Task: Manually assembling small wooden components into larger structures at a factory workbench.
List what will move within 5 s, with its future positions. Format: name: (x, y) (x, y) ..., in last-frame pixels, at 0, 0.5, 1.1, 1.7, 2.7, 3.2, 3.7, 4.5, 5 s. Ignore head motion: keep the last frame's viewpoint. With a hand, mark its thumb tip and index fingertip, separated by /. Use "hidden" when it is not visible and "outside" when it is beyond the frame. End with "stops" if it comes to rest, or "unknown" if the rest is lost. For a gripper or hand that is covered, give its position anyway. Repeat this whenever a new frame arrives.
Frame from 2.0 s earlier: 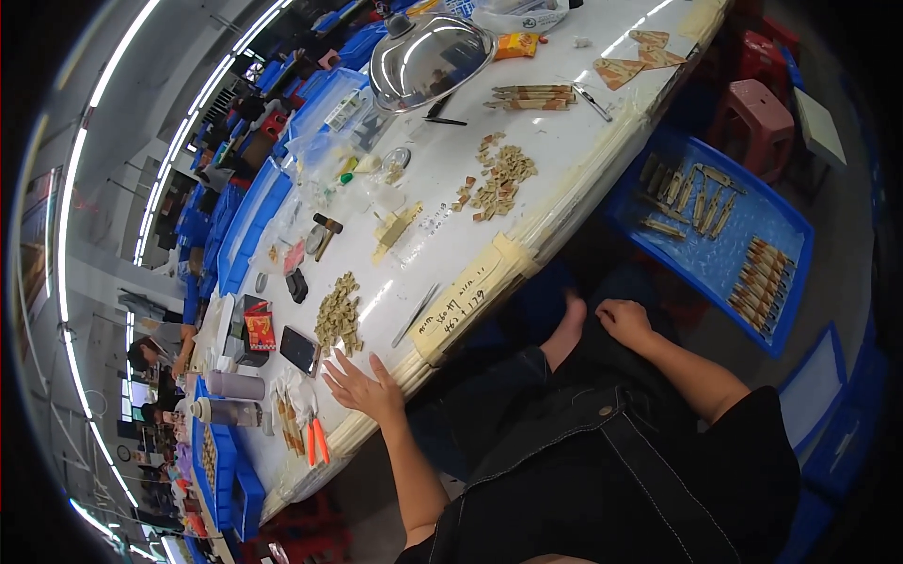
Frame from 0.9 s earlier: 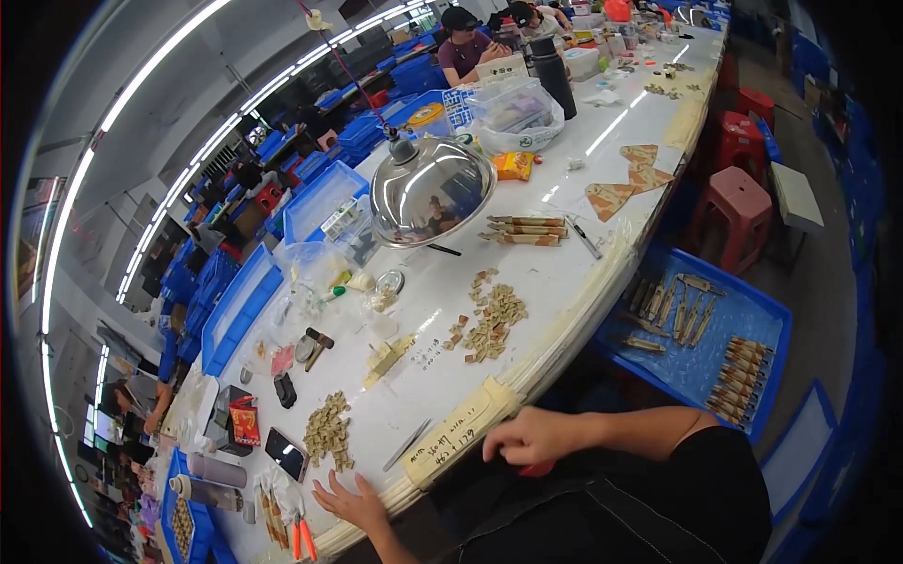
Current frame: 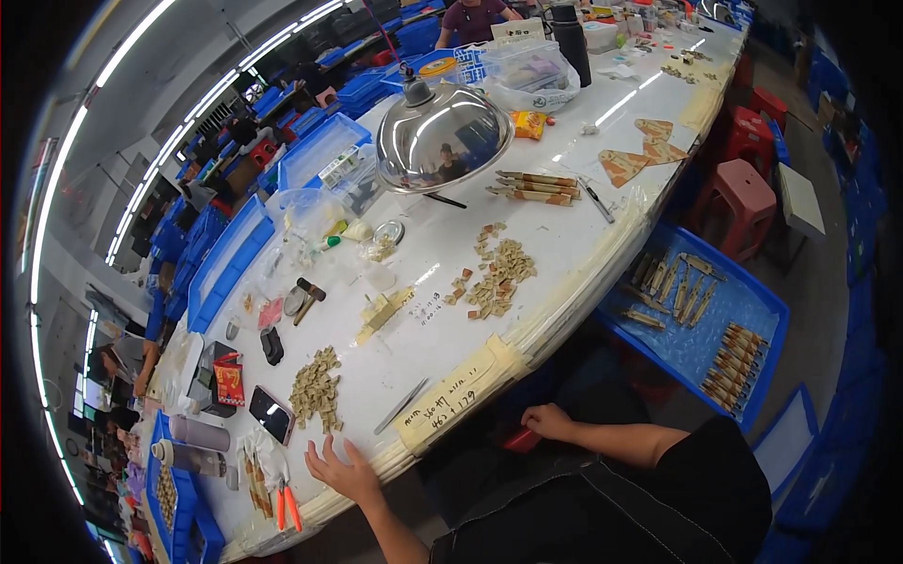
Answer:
tan and orange model aircraft fuselage: (533, 196) (533, 196) (533, 196) (533, 196) (533, 196) (533, 196) (533, 196) (418, 345) (367, 385)
left hand: (345, 447)/(331, 439) (346, 455)/(336, 448) (345, 454)/(342, 449) (347, 454)/(344, 450) (361, 433)/(361, 432) (355, 448)/(358, 448) (355, 459)/(356, 458) (368, 347)/(387, 333) (335, 353)/(357, 355)
right hand: (529, 424)/(525, 423) (581, 378)/(544, 375) (591, 419)/(596, 418) (589, 436)/(596, 437) (567, 339)/(573, 319) (522, 434)/(546, 427) (534, 234)/(533, 232) (417, 380)/(411, 380) (469, 270)/(468, 267)

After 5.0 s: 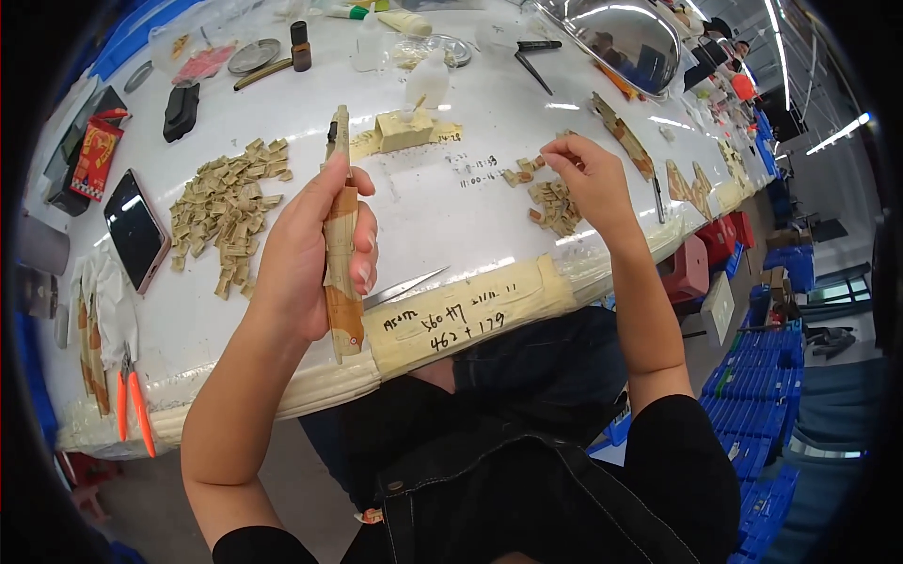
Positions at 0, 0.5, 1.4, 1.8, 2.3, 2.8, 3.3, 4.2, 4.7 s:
tan and orange model aircraft fuselage: (340, 237) (368, 258) (389, 265) (404, 269) (436, 264) (421, 266) (399, 258) (372, 259) (389, 292)
small tan model component: hidden hidden hidden hidden hidden hidden (577, 153) (402, 134) (419, 199)
left hand: (332, 158)/(369, 181) (354, 186)/(386, 216) (355, 203)/(397, 229) (357, 217)/(398, 238) (367, 212)/(416, 234) (388, 212)/(437, 238) (381, 207)/(412, 229) (376, 222)/(408, 240) (384, 239)/(434, 264)
right hand: (551, 163)/(547, 158) (575, 182)/(574, 177) (552, 171)/(559, 170) (553, 179)/(557, 180) (585, 156)/(587, 155) (572, 177)/(581, 175) (576, 162)/(580, 159) (419, 139)/(406, 120) (431, 195)/(413, 195)

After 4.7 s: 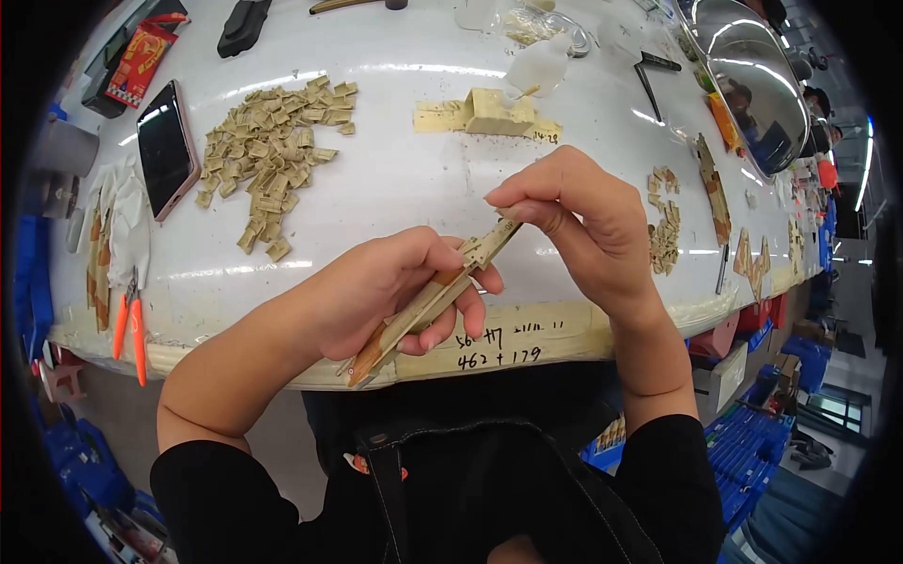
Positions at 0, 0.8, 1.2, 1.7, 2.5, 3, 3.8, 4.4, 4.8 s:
tan and orange model aircraft fuselage: (435, 299) (421, 312) stops
small tan model component: (501, 211) (468, 244) (466, 240) (471, 243) (479, 244) (477, 237) (484, 242) (482, 234) (495, 226)
left hand: (447, 245)/(493, 285) (445, 242)/(492, 281) (449, 246)/(494, 283) (450, 246)/(494, 285) (451, 245)/(500, 282) (455, 241)/(501, 277) (465, 254)/(500, 283) (466, 250)/(495, 274) (476, 250)/(502, 261)
right hand: (515, 211)/(496, 206) (484, 239)/(472, 239) (486, 243)/(470, 241) (488, 246)/(478, 246) (487, 237)/(481, 239) (487, 233)/(489, 229) (495, 225)/(488, 226) (497, 230)/(486, 227) (508, 231)/(501, 222)

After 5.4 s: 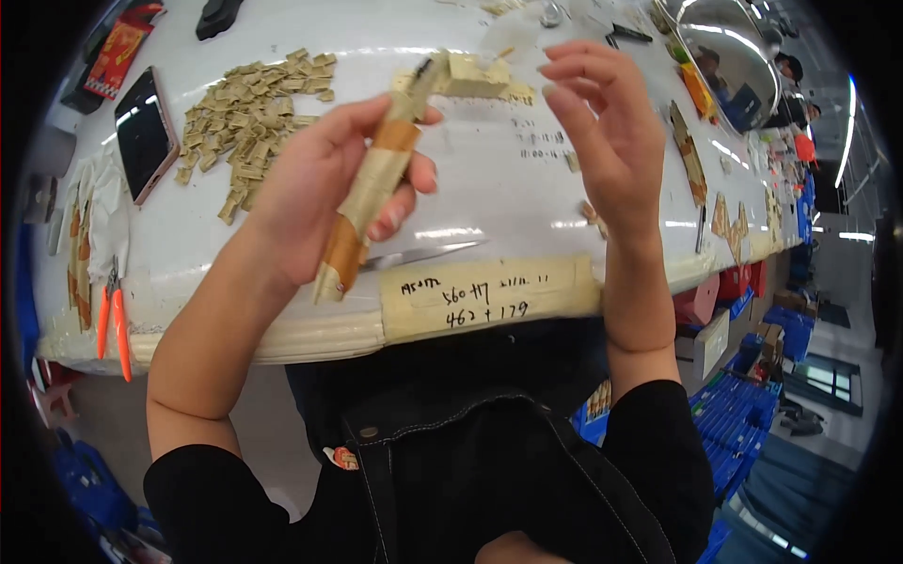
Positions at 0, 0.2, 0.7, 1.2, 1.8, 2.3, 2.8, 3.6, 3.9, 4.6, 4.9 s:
tan and orange model aircraft fuselage: (377, 179) (358, 170) (338, 122) (272, 124) (250, 128) (249, 138) (254, 138) (277, 140) (289, 136) (276, 172) (264, 167)
left hand: (378, 104)/(437, 123) (358, 96)/(424, 106) (347, 64)/(405, 65) (254, 80)/(310, 55) (227, 88)/(274, 58) (237, 90)/(283, 58) (261, 94)/(293, 60) (285, 97)/(302, 73) (299, 97)/(316, 72) (277, 136)/(298, 102) (276, 125)/(297, 88)
right hand: (546, 96)/(544, 75) (553, 142)/(553, 125) (543, 229)/(543, 224) (550, 219)/(551, 217) (547, 220)/(547, 220) (554, 217)/(552, 218) (553, 215)/(552, 216) (557, 221)/(556, 220) (557, 218)/(556, 217) (410, 344)/(402, 336) (438, 282)/(425, 224)

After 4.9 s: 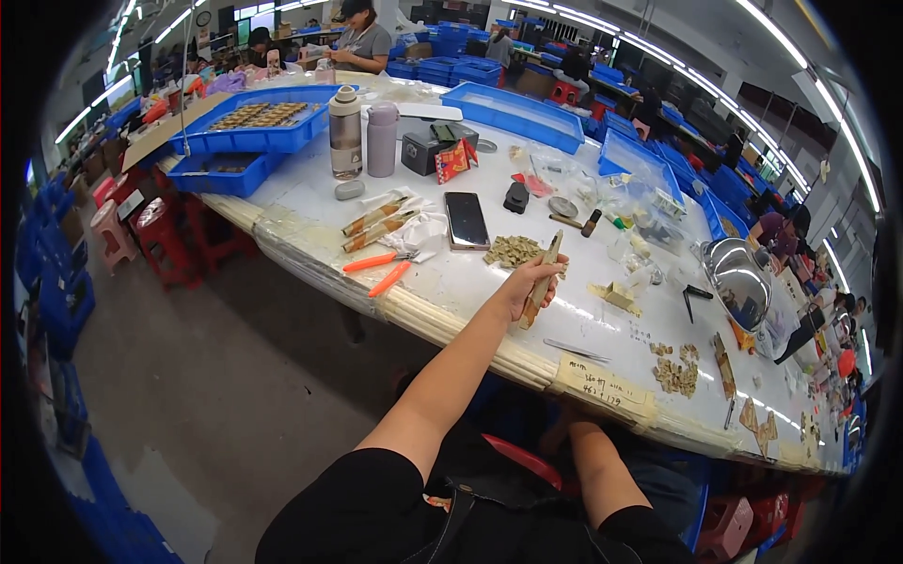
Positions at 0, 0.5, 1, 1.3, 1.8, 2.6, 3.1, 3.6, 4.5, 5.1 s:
tan and orange model aircraft fuselage: (540, 282) (542, 276) (536, 275) (532, 276) (523, 271) (597, 305) (588, 318) (579, 331) (576, 331) (586, 337)
small tan model component: hidden hidden hidden hidden hidden hidden (618, 309) (605, 324) (607, 320) (615, 324)
left hand: (563, 268)/(571, 261) (558, 265)/(567, 257) (552, 263)/(561, 256) (547, 262)/(556, 254) (535, 258)/(545, 249) (612, 293)/(622, 300) (601, 317)/(604, 330) (600, 320)/(603, 329) (600, 320)/(604, 331) (612, 333)/(614, 342)
right hand: (569, 400)/(568, 374) (548, 382)/(563, 360) (552, 419)/(575, 375) (542, 422)/(563, 382) (505, 416)/(506, 409) (631, 396)/(625, 390) (623, 315)/(620, 306) (610, 329)/(608, 322) (615, 327)/(609, 317) (622, 319)/(619, 318)

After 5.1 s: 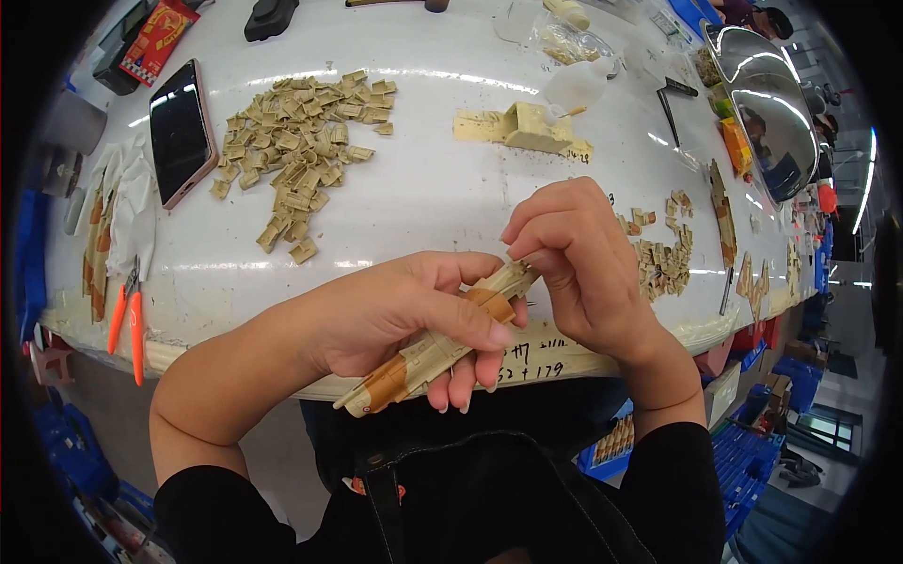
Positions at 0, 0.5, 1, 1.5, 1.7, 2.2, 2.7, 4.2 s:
tan and orange model aircraft fuselage: (440, 340) (468, 319) (456, 336) (442, 339) (442, 337) (442, 337) (437, 339) (467, 315)
small tan model component: (518, 261) (538, 247) (519, 275) (521, 275) (518, 273) (515, 273) (520, 281) (554, 246)
left hand: (506, 327)/(517, 323) (515, 337)/(525, 317) (516, 338)/(524, 334) (509, 337)/(523, 331) (504, 337)/(510, 341) (503, 338)/(512, 337) (505, 332)/(517, 333) (504, 292)/(520, 317)
right hand: (535, 239)/(527, 241) (542, 239)/(529, 240) (529, 267)/(516, 266) (532, 265)/(523, 262) (529, 268)/(522, 264) (532, 271)/(521, 265) (538, 278)/(522, 275) (558, 252)/(545, 232)

